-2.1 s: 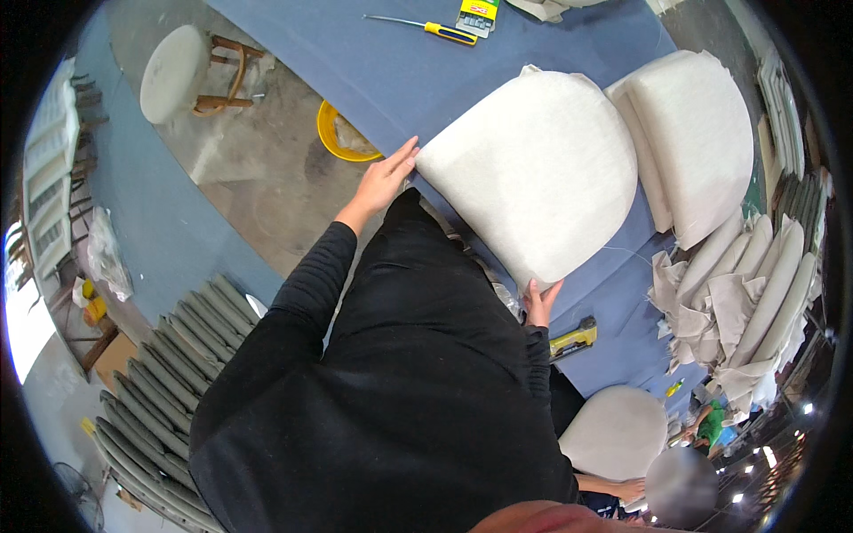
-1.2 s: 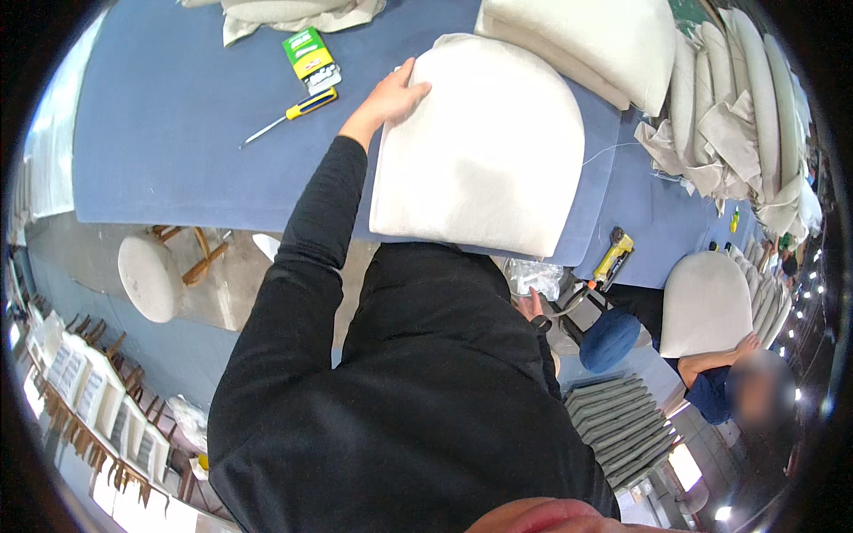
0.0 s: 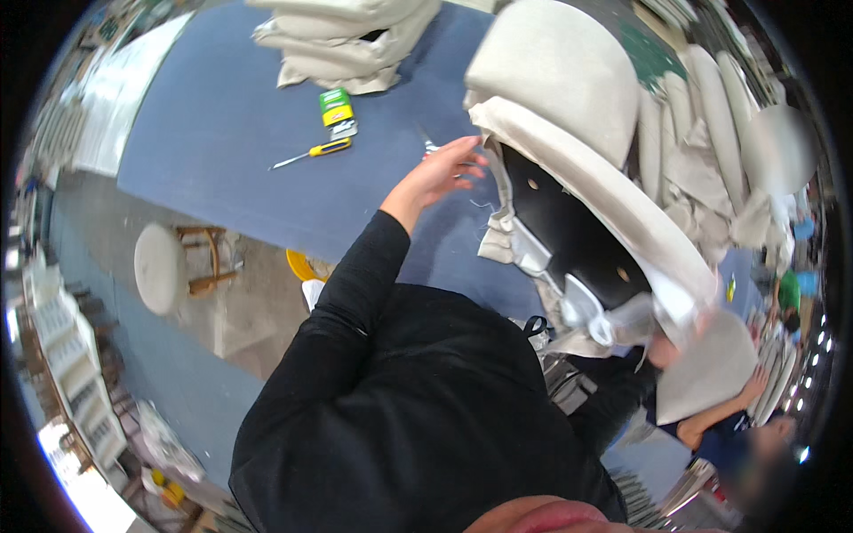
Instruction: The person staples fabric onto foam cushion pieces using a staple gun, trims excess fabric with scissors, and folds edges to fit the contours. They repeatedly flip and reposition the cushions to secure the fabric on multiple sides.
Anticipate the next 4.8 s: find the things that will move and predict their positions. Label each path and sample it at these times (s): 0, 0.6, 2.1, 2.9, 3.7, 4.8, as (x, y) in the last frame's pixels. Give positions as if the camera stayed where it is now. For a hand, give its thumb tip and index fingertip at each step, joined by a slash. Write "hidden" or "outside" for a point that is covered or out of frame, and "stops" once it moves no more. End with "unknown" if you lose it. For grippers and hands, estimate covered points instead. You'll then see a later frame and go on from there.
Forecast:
beige seat cushion with black underside: (593, 233) (608, 233) (640, 254) (647, 257) (653, 277) (650, 269)
red and white scissors: (431, 147) (428, 164) (541, 283) (576, 277) (599, 284) (612, 308)
left hand: (468, 144)/(481, 150) (434, 182)/(417, 164) (540, 308)/(526, 298) (565, 293)/(578, 264) (588, 292)/(602, 268) (589, 318)/(597, 293)
right hand: (682, 270)/(711, 253) (647, 272)/(701, 248) (667, 293)/(676, 286) (680, 291)/(682, 281) (680, 263)/(682, 262) (680, 266)/(685, 267)

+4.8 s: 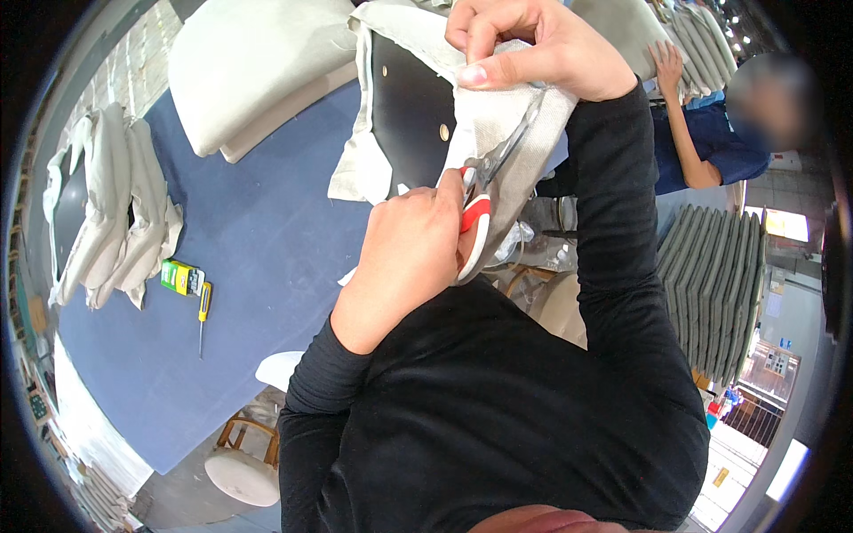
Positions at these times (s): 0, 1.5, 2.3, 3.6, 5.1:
beige seat cushion with black underside: (446, 133) (461, 138) (443, 140) (432, 175) (462, 102)
red and white scissors: (480, 184) (499, 226) (506, 228) (260, 42) (315, 249)
left hand: (467, 220)/(449, 190) (496, 259)/(484, 257) (496, 260)/(468, 262) (342, 52)/(309, 53) (479, 73)/(485, 56)
right hand: (475, 90)/(487, 79) (485, 95)/(503, 85) (483, 103)/(508, 95) (523, 201)/(523, 184) (499, 61)/(486, 22)

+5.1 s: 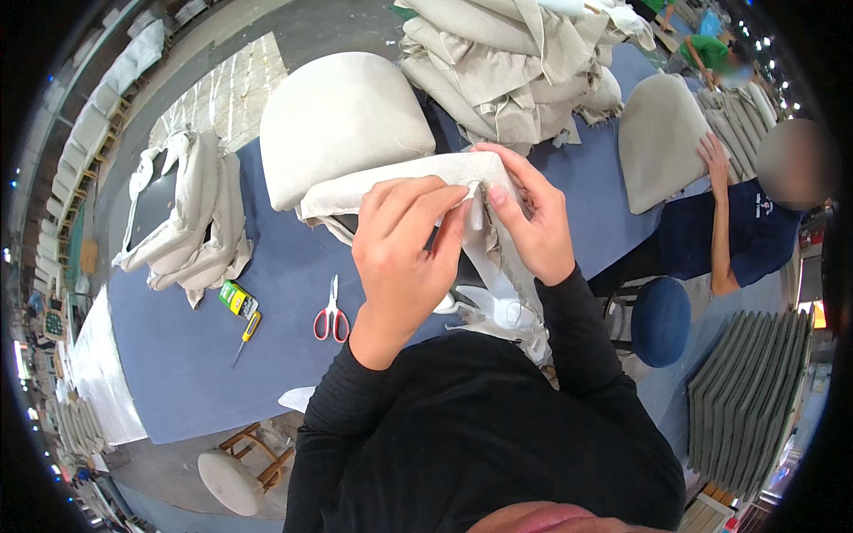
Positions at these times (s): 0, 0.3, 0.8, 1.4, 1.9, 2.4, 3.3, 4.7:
beige seat cushion with black underside: (446, 227) (438, 237) (431, 239) (439, 261) (458, 242) (466, 231) (512, 244) (525, 221)
left hand: (457, 204)/(457, 192) (458, 233)/(468, 219) (436, 225)/(438, 216) (457, 247)/(473, 210) (499, 190)/(510, 165) (511, 195)/(525, 162) (562, 222)/(561, 191) (555, 206)/(558, 179)
right hand: (486, 188)/(483, 151) (485, 195)/(481, 152) (474, 197)/(473, 153) (465, 237)/(491, 144) (502, 220)/(519, 216) (530, 211)/(536, 221) (554, 239)/(564, 241) (546, 233)/(565, 225)

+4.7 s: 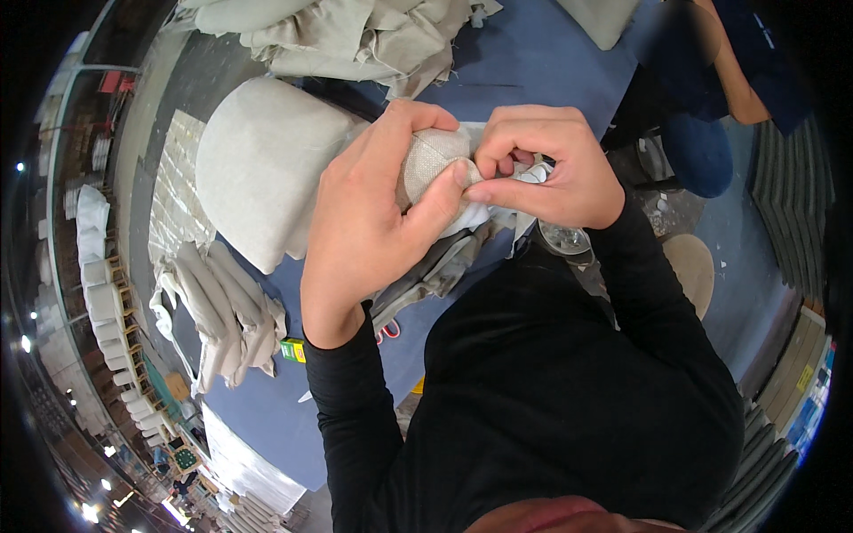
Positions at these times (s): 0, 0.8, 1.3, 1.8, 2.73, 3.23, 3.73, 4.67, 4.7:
beige seat cushion with black underside: (433, 213) (433, 215) (451, 221) (411, 262) (448, 214) (459, 208) (454, 209) (345, 389) (348, 393)
yellow pneumatic staple gun: hidden hidden (560, 205) (562, 173) (648, 209) (677, 215) (661, 211) (457, 200) (442, 220)
left hand: (458, 169)/(443, 127) (468, 186)/(446, 140) (474, 166)/(446, 133) (491, 165)/(450, 87) (495, 99)/(447, 34) (494, 112)/(456, 52) (492, 110)/(454, 39) (355, 433)/(311, 361) (361, 436)/(316, 364)
right hand: (472, 203)/(494, 175) (480, 188)/(487, 181) (526, 104)/(515, 110) (528, 168)/(532, 150) (562, 179)/(563, 149) (569, 195)/(577, 158) (559, 190)/(571, 137) (510, 140)/(506, 139) (501, 138)/(498, 137)

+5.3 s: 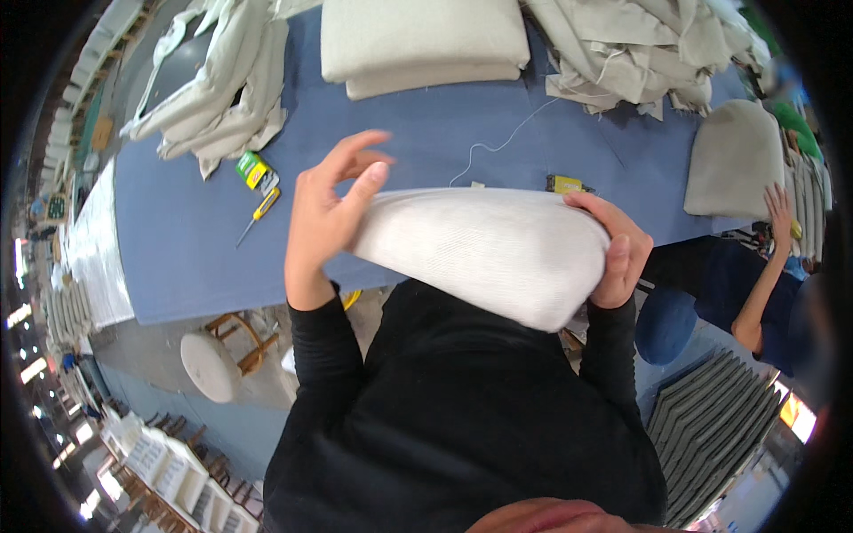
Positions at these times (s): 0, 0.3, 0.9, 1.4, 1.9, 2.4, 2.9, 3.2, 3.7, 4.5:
beige seat cushion with black underside: (480, 253) (503, 248) (537, 179) (571, 175) (598, 178) (601, 215) (619, 247) (601, 239) (590, 191) (562, 210)
red and white scissors: (365, 203) (365, 203) (365, 203) (365, 203) (365, 203) (360, 202) (358, 201) (359, 201) (442, 215) (558, 273)
left hand: (376, 169)/(376, 146) (337, 189)/(357, 184) (464, 118)/(479, 100) (570, 123)/(563, 98) (575, 140)/(573, 94) (484, 173)/(503, 161) (362, 211)/(348, 200) (362, 218)/(345, 207) (488, 285)/(478, 270) (557, 313)/(564, 290)
right hand: (618, 235)/(581, 201) (671, 245)/(634, 219) (625, 220)/(644, 204) (602, 195)/(626, 196) (584, 176)/(624, 153) (623, 209)/(636, 202) (633, 272)/(652, 253) (643, 251)/(650, 238) (661, 207)/(640, 196) (660, 214)/(630, 209)

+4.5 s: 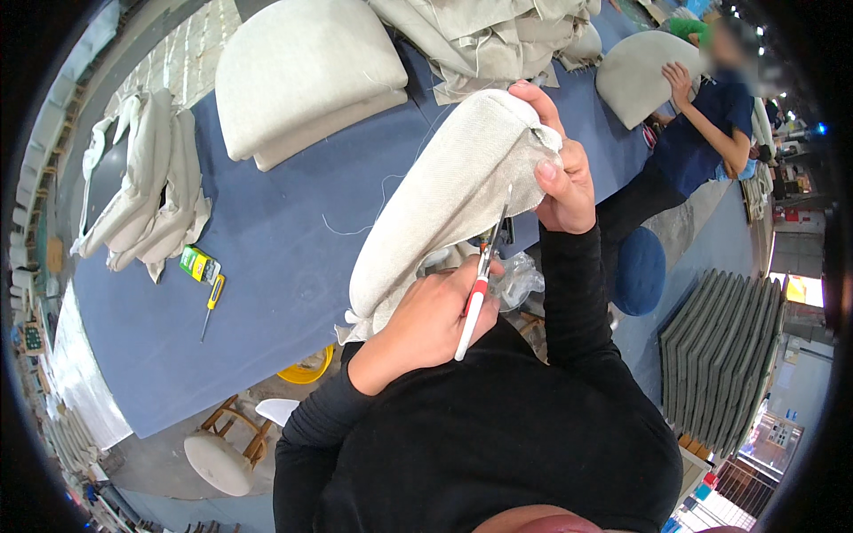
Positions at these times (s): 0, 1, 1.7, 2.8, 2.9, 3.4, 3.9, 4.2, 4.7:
beige seat cushion with black underside: (446, 207) (449, 208) (443, 211) (440, 214) (441, 216) (462, 181) (486, 195) (483, 174) (506, 168)
red and white scissors: (482, 266) (497, 245) (497, 237) (500, 248) (500, 248) (403, 301) (333, 251) stops
small beige fabric scrap: hidden (547, 189) (541, 185) (543, 179) (547, 182) (526, 188) (513, 192) (544, 219) hidden
left hand: (493, 305)/(493, 280) (495, 283)/(494, 261) (506, 270)/(504, 252) (503, 290)/(508, 280) (499, 292)/(503, 286) (396, 325)/(392, 313) (332, 220)/(323, 182) (454, 201)/(426, 117) (462, 180)/(467, 101)
right hand: (544, 169)/(515, 178) (558, 186)/(532, 196) (551, 186)/(522, 191) (539, 215)/(513, 201) (541, 219)/(517, 206) (523, 206)/(531, 208) (503, 216)/(502, 221) (546, 219)/(533, 215) (576, 199)/(576, 183)

